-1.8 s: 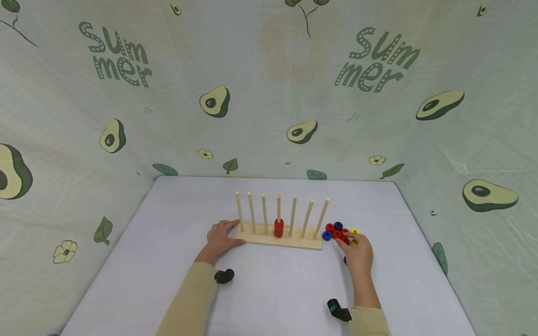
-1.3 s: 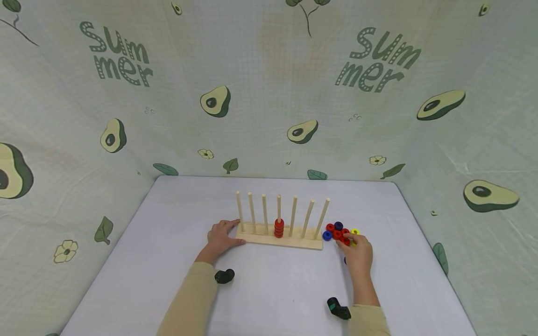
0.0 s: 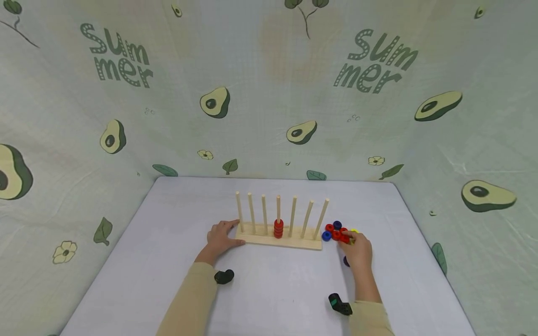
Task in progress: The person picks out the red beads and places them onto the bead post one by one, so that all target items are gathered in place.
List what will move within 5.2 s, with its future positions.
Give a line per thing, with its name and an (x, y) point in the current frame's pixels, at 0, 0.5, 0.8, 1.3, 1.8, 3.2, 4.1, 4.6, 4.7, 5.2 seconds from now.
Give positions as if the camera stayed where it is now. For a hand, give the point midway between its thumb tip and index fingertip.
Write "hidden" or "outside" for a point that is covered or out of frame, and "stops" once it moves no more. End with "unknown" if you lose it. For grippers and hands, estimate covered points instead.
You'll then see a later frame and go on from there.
red ring bead: (345, 239) (343, 235) (340, 232) (332, 230) (322, 227) (297, 209) (290, 200) (285, 198) stops
right hand: (346, 241) (343, 234) (339, 233) (329, 232) (319, 229) (294, 211) (289, 202) (284, 200) stops

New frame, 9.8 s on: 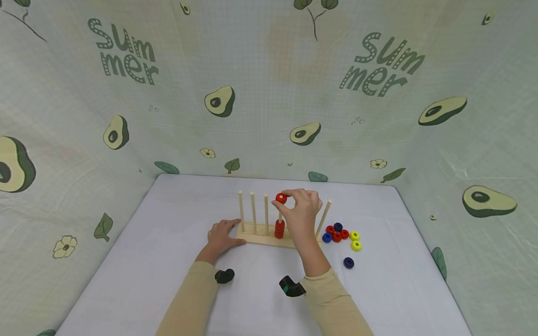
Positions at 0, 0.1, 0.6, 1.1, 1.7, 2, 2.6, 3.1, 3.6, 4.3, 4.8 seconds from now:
red ring bead: (281, 199) (281, 199) (281, 199) (280, 220) stops
right hand: (278, 197) (278, 197) (278, 198) (279, 200) (295, 203) (308, 203) (336, 202) (342, 208) (343, 214) (345, 224) (344, 231)

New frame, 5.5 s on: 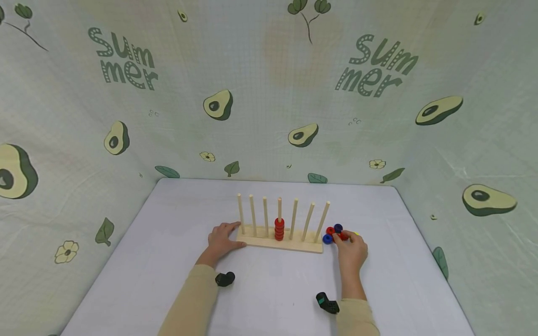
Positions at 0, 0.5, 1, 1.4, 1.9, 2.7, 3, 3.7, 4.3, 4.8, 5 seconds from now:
red ring bead: (335, 239) (337, 238) (338, 238) (339, 237) (338, 238) (339, 239) (341, 238) (341, 231) (334, 226) (323, 225) (316, 224)
right hand: (342, 236) (342, 237) (341, 239) (341, 238) (341, 240) (342, 241) (343, 241) (341, 233) (336, 227) (323, 225) (316, 225)

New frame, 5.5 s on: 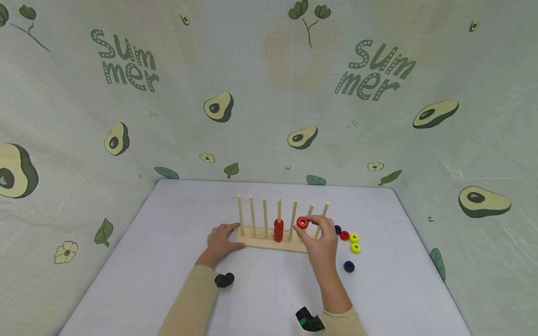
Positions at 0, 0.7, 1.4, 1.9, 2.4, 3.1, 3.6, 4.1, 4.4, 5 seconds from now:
red ring bead: (303, 222) (291, 212) (284, 206) (282, 203) stops
right hand: (301, 224) (290, 213) (283, 207) (280, 205) stops

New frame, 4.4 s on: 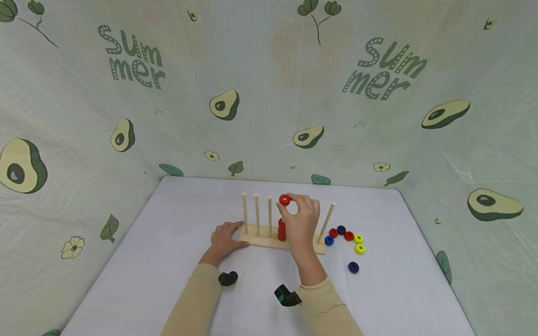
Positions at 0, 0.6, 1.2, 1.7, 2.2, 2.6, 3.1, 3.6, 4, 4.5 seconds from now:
red ring bead: (285, 200) (285, 201) (284, 219) stops
right hand: (283, 200) (283, 202) (283, 202) (284, 204) (294, 207) (307, 211) (323, 215) (331, 219) (333, 222) (334, 223)

